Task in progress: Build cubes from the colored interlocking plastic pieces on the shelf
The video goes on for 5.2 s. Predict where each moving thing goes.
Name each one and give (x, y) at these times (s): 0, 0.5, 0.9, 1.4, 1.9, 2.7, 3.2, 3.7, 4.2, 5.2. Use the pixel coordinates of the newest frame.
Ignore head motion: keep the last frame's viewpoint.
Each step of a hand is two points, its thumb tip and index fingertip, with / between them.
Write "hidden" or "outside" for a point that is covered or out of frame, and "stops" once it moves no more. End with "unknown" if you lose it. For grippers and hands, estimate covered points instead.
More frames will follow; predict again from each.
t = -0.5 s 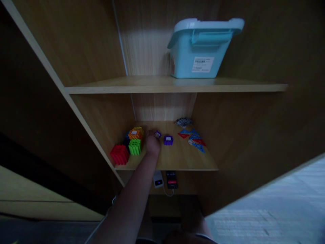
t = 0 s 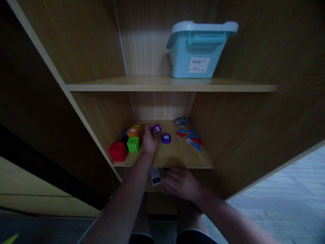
purple plastic tile with white sticker: (157, 129) (162, 133) (163, 135) (164, 135) (164, 135) (166, 135) stops
left hand: (155, 130)/(153, 126) (161, 132)/(156, 127) (163, 133)/(158, 129) (164, 133)/(160, 131) (164, 132)/(161, 130) (161, 133)/(160, 133) stops
right hand: (162, 183)/(161, 185) (164, 141)/(162, 132) (165, 140)/(164, 135) (167, 138)/(168, 134) (167, 139)/(169, 134) (169, 139)/(173, 133) stops

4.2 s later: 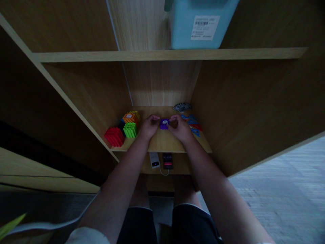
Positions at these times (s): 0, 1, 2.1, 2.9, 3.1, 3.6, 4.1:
left hand: (159, 121)/(159, 120) (158, 121)/(158, 121) (163, 128)/(160, 118) stops
right hand: (168, 125)/(171, 120) (167, 126)/(170, 119) (166, 128)/(167, 121) (166, 127)/(166, 124) stops

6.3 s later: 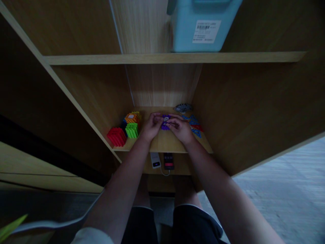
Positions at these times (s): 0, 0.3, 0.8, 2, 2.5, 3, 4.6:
left hand: (162, 119)/(160, 116) (164, 121)/(160, 116) (163, 122)/(160, 117) (163, 122)/(161, 119) (160, 121)/(159, 120) (160, 123)/(160, 121) (164, 239)/(164, 227)
right hand: (167, 124)/(167, 123) (167, 124)/(167, 124) (166, 125)/(167, 123) (166, 125)/(168, 125) (167, 125)/(168, 125) (167, 125)/(168, 124) (165, 130)/(168, 120)

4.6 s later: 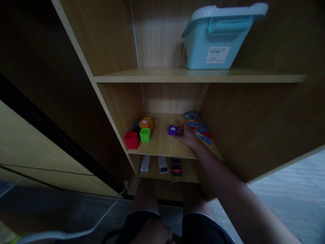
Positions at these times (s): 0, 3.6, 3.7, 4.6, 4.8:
purple plastic tile with white sticker: (173, 129) (156, 123) stops
partly built purple cube: (173, 131) (156, 125) stops
left hand: (176, 243)/(175, 232) (183, 199)/(186, 201) (188, 178)/(191, 178) (182, 132)/(178, 127) (180, 131)/(178, 127)
right hand: (175, 136)/(179, 126) (184, 126)/(187, 122) (184, 126)/(187, 122) (185, 115)/(192, 111) (189, 115)/(191, 112)

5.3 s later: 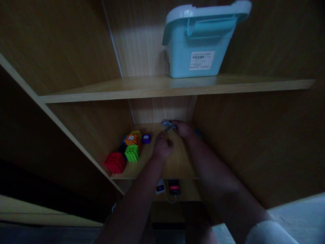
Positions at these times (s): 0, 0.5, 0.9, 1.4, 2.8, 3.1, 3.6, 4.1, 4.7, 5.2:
gray plastic tile: hidden (170, 133) (170, 138) (169, 143) stops
gray plastic tile: hidden hidden hidden (174, 137) (176, 136) (179, 136) (171, 140) (165, 139) (167, 136) (168, 141)
left hand: (169, 141)/(167, 134) (170, 143)/(170, 137) (168, 142)/(171, 141) (165, 148)/(170, 147) (162, 146)/(168, 145) (165, 144)/(168, 144) (173, 146)/(171, 137) (161, 139)/(161, 133) (158, 138)/(158, 133) (159, 141)/(162, 139)
right hand: (174, 128)/(171, 124) (176, 120)/(176, 118) (176, 124)/(174, 124) (174, 140)/(173, 138) (174, 138)/(177, 137) (177, 137)/(179, 130) (171, 134)/(173, 134) (165, 145)/(165, 138) (168, 141)/(170, 135) (170, 146)/(171, 141)

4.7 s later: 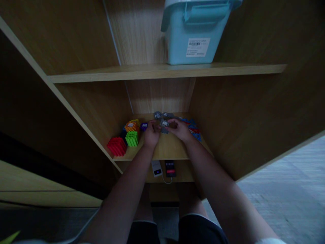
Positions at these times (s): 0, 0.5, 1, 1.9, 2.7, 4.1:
gray plastic tile: (165, 124) (165, 129) (166, 130) (170, 120) (171, 119) (170, 122)
left hand: (156, 126)/(156, 122) (157, 129)/(159, 127) (157, 130)/(159, 128) (157, 131)/(161, 128) (158, 133)/(166, 129) (160, 133)/(166, 130)
right hand: (165, 128)/(167, 123) (167, 133)/(168, 129) (167, 135)/(168, 129) (170, 123)/(174, 120) (170, 121)/(176, 118) (169, 124)/(174, 121)

